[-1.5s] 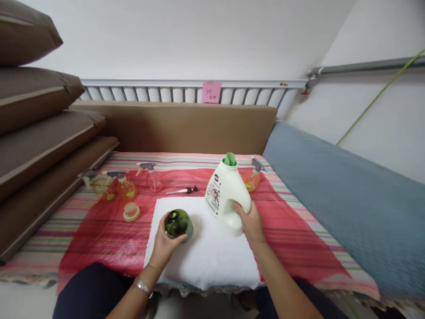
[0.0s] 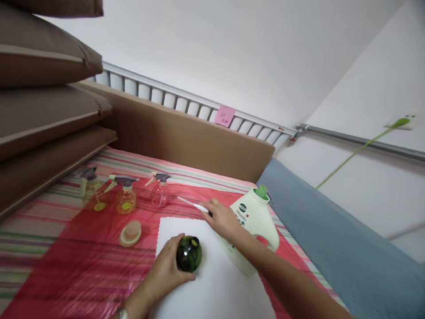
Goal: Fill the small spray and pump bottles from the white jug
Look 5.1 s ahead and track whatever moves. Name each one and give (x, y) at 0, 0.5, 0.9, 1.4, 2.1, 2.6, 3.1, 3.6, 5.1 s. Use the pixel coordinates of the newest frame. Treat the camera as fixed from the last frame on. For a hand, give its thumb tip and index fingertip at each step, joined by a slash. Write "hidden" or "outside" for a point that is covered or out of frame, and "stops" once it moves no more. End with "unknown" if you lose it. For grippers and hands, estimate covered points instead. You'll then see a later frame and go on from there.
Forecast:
black pump head with tube: (207, 211) (237, 239) (219, 235) (197, 237) (198, 236) (203, 239) (202, 239) (200, 238) (200, 243)
left hand: (190, 276)/(185, 234) (193, 278)/(187, 236) (195, 279)/(189, 236) (194, 278)/(190, 236) (194, 277)/(188, 234) (194, 280)/(189, 236) (195, 279)/(188, 236) (195, 279)/(188, 235) (193, 289)/(185, 239)
right hand: (203, 211)/(200, 205) (233, 249)/(230, 239) (217, 247)/(220, 240) (195, 255)/(187, 228) (195, 245)/(193, 231) (195, 248)/(197, 235) (197, 252)/(198, 231) (196, 249)/(197, 234) (193, 255)/(193, 242)

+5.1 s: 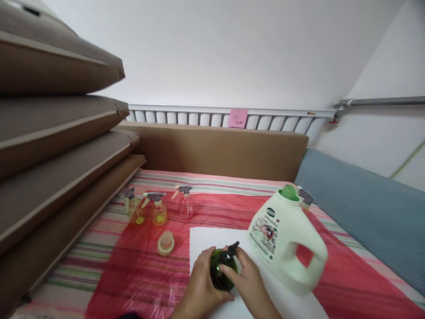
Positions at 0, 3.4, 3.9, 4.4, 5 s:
dark green round bottle: (222, 269) hidden (332, 239) stops
black pump head with tube: (231, 251) hidden (341, 221) stops
clear pink spray bottle: (186, 207) (186, 207) (192, 208) (247, 282) (249, 290)
grey trigger spray head with tube: (184, 190) (184, 190) (187, 191) (220, 239) (275, 278)

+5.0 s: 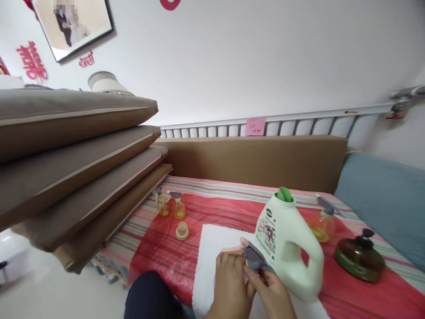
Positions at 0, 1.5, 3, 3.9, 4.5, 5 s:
clear pink spray bottle: (243, 275) (237, 265) (230, 264) (222, 269) (228, 270) (230, 269)
grey trigger spray head with tube: (255, 258) (287, 239) (245, 235) (241, 243) stops
left hand: (255, 278)/(255, 263) (242, 282)/(220, 247) (238, 273)/(221, 242) (230, 275)/(214, 247) (234, 277)/(221, 249) (235, 281)/(222, 250)
right hand: (247, 265)/(245, 265) (275, 239)/(273, 237) (230, 247)/(234, 234) (248, 254)/(245, 247) (317, 273)/(324, 262) (307, 246)/(312, 247)

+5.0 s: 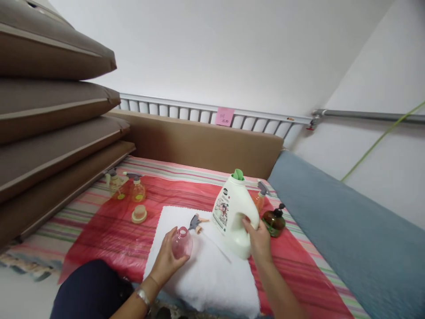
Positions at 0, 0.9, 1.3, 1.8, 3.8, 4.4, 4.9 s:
white detergent jug: (234, 214) (246, 249) (238, 243) (239, 238) stops
right hand: (243, 218)/(246, 219) (251, 241)/(246, 228) (243, 234)/(238, 221) (240, 231)/(237, 217) stops

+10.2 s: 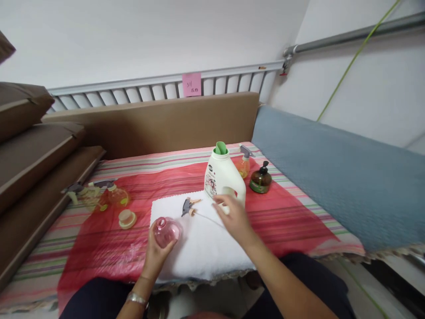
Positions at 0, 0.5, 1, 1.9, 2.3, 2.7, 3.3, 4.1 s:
grey trigger spray head with tube: (187, 206) (186, 206) (188, 178) (167, 204) (167, 209) (167, 204) (169, 209) (167, 207)
right hand: (217, 204)/(213, 199) (185, 207)/(187, 202) (178, 189)/(181, 181) (163, 217)/(163, 210) (161, 222)/(162, 215) (161, 220)/(163, 212) (161, 223)/(163, 217) (164, 221)/(163, 211)

